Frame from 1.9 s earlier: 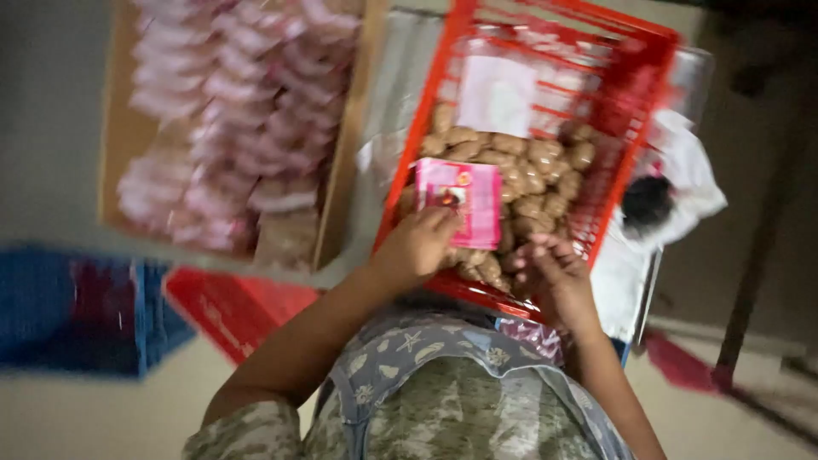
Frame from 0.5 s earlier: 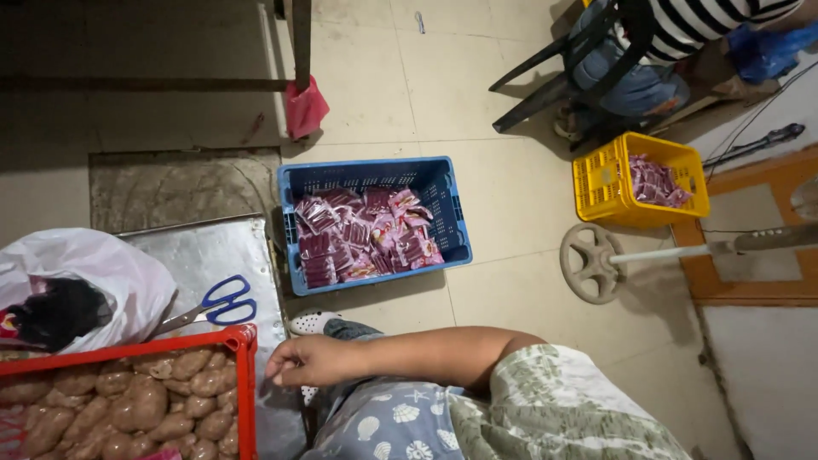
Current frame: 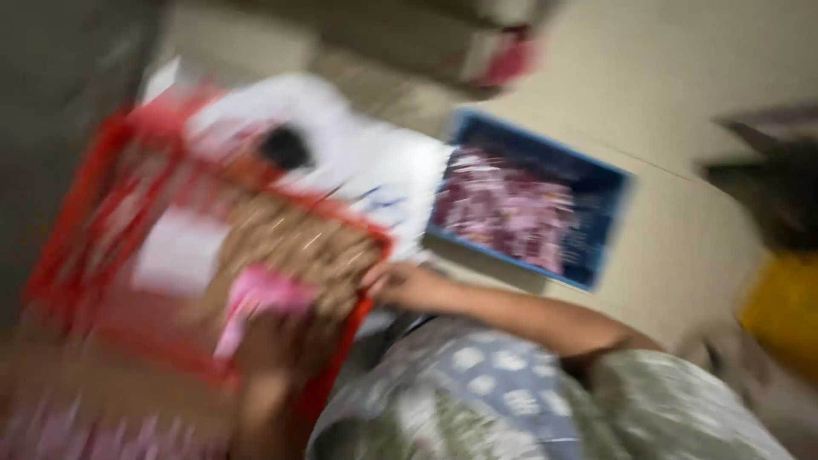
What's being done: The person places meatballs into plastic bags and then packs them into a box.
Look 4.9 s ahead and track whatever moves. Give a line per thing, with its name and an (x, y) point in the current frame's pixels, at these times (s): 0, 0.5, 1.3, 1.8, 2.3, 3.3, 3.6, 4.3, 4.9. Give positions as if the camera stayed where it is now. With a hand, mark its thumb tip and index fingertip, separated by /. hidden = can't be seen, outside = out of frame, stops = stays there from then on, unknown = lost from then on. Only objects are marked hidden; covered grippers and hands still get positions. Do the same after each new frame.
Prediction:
pink printed plastic bag: (262, 304) (257, 305) (256, 294) (233, 304) (176, 344) (288, 258) (306, 257) (313, 242) (340, 197)
left hand: (300, 313)/(289, 334) (300, 310)/(285, 298) (288, 303)/(286, 301) (271, 315)/(264, 309) (181, 367)/(191, 360) (324, 280)/(317, 274) (327, 264)/(315, 265) (327, 240)/(314, 233) (290, 212)/(267, 199)
right hand: (369, 296)/(361, 287) (317, 273)/(310, 269) (310, 264)/(304, 262) (262, 320)/(233, 284) (272, 315)/(276, 306) (309, 264)/(314, 261) (330, 274)/(337, 262) (334, 244)/(303, 223) (345, 171)/(328, 167)

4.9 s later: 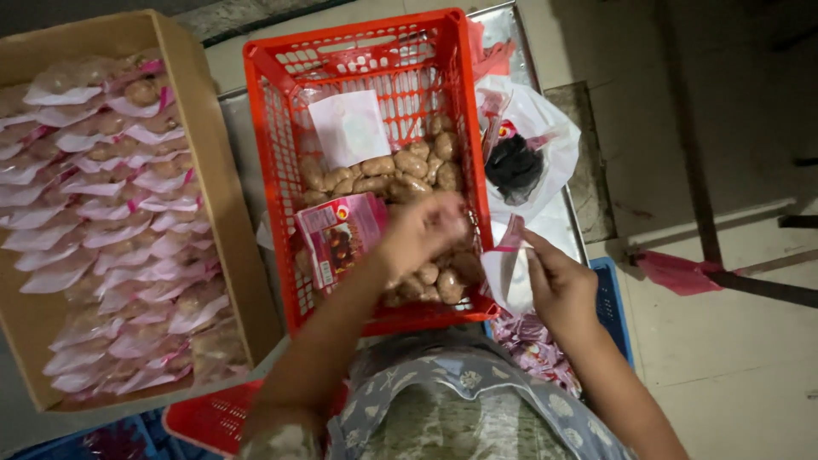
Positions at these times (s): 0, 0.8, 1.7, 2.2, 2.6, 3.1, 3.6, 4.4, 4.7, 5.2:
pink printed plastic bag: (509, 271) (556, 291) (461, 206) (444, 213) (441, 215) (401, 234) (407, 244) (419, 233) stops
string of brown meatballs: (438, 143) (431, 148) (442, 273) (434, 269) (427, 260) (413, 248) (410, 244) (422, 233) (425, 234) (418, 241)
left hand: (462, 233)/(456, 204) (443, 153)/(438, 126) (424, 299)/(462, 236) (436, 263)/(434, 237) (430, 277)/(428, 230) (409, 241)/(421, 235) (420, 249)/(410, 236) (399, 265)/(413, 241) (389, 257)/(394, 259) (400, 253)/(389, 255)
right hand: (529, 255)/(523, 240) (581, 272)/(575, 254) (472, 191)/(461, 176) (443, 219)/(431, 213) (432, 236)/(426, 220) (394, 280)/(380, 254) (408, 270)/(419, 234) (422, 234)/(422, 220) (432, 224)/(426, 222) (424, 225)/(416, 232)

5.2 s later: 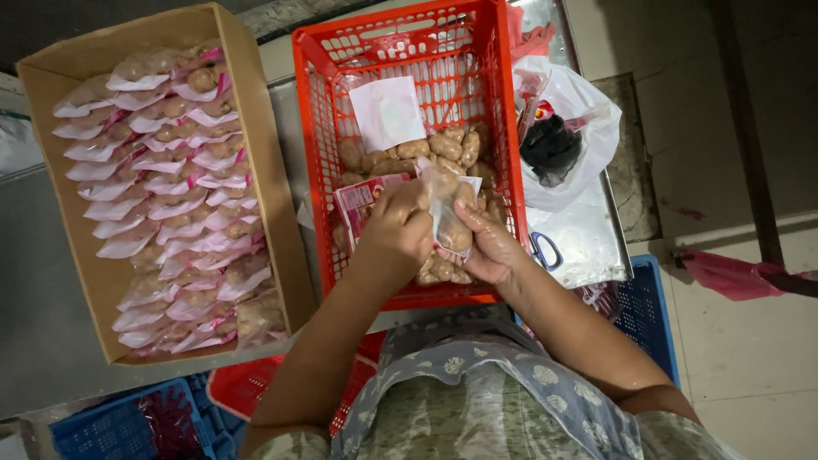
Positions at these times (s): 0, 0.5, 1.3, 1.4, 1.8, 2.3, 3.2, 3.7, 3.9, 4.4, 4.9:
pink printed plastic bag: (445, 210) (446, 212) (445, 220) (445, 217) (443, 209) (442, 215) (406, 231) (205, 265) (179, 289) (250, 306) (250, 306)
pink printed plastic bag: (362, 208) (362, 208) (362, 208) (362, 208) (362, 208) (362, 208) (362, 208) (362, 208) (362, 208) (362, 208) (395, 195)
string of brown meatballs: (449, 211) (449, 213) (455, 221) (454, 218) (446, 209) (442, 218) (411, 238) (212, 265) (186, 289) (252, 301) (252, 301)
left hand: (431, 221)/(420, 223) (429, 239)/(420, 226) (404, 196)/(414, 172) (397, 194)/(404, 168) (419, 177)/(421, 181) (428, 185)/(421, 193) (397, 207)/(395, 204) (191, 274)/(175, 268) (140, 296)/(153, 299) (239, 307)/(217, 307) (369, 270)/(368, 262)
right hand: (455, 200)/(447, 207) (462, 199)/(451, 202) (492, 197)/(447, 199) (483, 199)/(461, 205) (436, 221)/(443, 200) (457, 200)/(448, 193) (407, 207)/(403, 214) (427, 207)/(430, 194) (459, 205)/(460, 200) (406, 210)/(425, 201) (427, 200)/(431, 197)

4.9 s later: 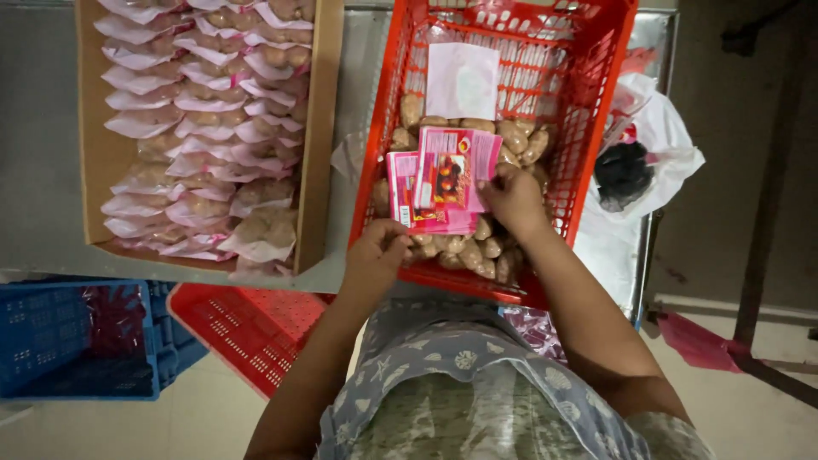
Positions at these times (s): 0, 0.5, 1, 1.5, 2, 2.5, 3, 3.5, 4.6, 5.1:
pink printed plastic bag: (458, 170) (484, 182) (504, 197) (565, 174) (545, 190) (635, 176) (525, 243) (567, 232) (712, 244) (690, 221)
pink plastic bag with white back: hidden (417, 184) (417, 184) (441, 193) (470, 173) (416, 173) (429, 168) stops
string of brown meatballs: hidden hidden hidden hidden hidden hidden (500, 155) (500, 155) (522, 175) (536, 159)
left hand: (404, 237)/(405, 229) (473, 218)/(469, 205) (492, 202)/(488, 200) (442, 182)/(439, 182) (452, 187)/(453, 176) (389, 170)/(355, 142) (516, 247)/(512, 235) (541, 227)/(546, 211) (537, 186)/(536, 169) (544, 194)/(561, 119)
right hand: (477, 185)/(481, 184) (479, 198)/(496, 204) (479, 221)/(502, 226) (574, 191)/(590, 197) (534, 205)/(546, 215) (633, 185)/(645, 196) (518, 218)/(520, 234) (568, 225)/(559, 211) (732, 239)/(735, 224) (708, 208)/(705, 195)

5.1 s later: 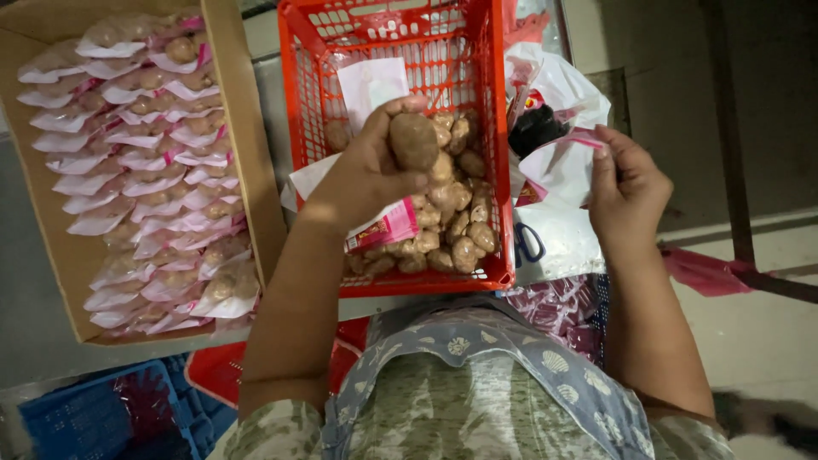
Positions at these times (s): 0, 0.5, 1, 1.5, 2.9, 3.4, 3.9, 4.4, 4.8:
pink printed plastic bag: (557, 169) (520, 140) (482, 150) (484, 164) (536, 146) (494, 148) (463, 143) (447, 147) (439, 162)
string of brown meatballs: (419, 151) (437, 133) (463, 230) (438, 206) (444, 230) (445, 182) (441, 173) (430, 217) (425, 196)
left hand: (429, 182)/(424, 109) (451, 163)/(448, 130) (467, 176)/(470, 201) (441, 197)/(432, 168) (467, 200)/(460, 224) (433, 207)/(427, 217) (450, 183)/(442, 213) (442, 172)/(441, 190) (438, 204)/(431, 174)
right hand: (605, 147)/(600, 135) (554, 127)/(549, 103) (484, 169)/(474, 152) (485, 158)/(483, 149) (572, 127)/(563, 123) (518, 121)/(510, 107) (469, 125)/(458, 121) (432, 165)/(426, 162) (438, 172)/(429, 162)

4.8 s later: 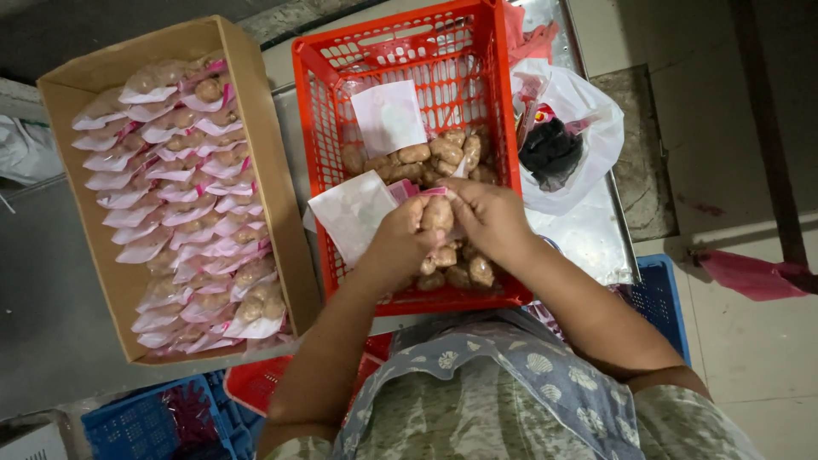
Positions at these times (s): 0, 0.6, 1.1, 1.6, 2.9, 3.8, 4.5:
pink printed plastic bag: (447, 185) (405, 199) (417, 200) (433, 204) (441, 191) (445, 202) (450, 207)
string of brown meatballs: (437, 217) (405, 205) (423, 191) (442, 196) (449, 191) (453, 199) (458, 206)
left hand: (449, 226)/(442, 196) (418, 205)/(412, 199) (421, 215)/(411, 198) (410, 248)/(408, 197) (420, 222)/(413, 214) (399, 189)/(396, 175) (433, 189)/(426, 195)
right hand: (446, 196)/(437, 186) (404, 230)/(428, 225) (420, 210)/(424, 187) (448, 205)/(443, 200) (450, 189)/(446, 180) (471, 185)/(456, 173) (464, 179)/(439, 181)

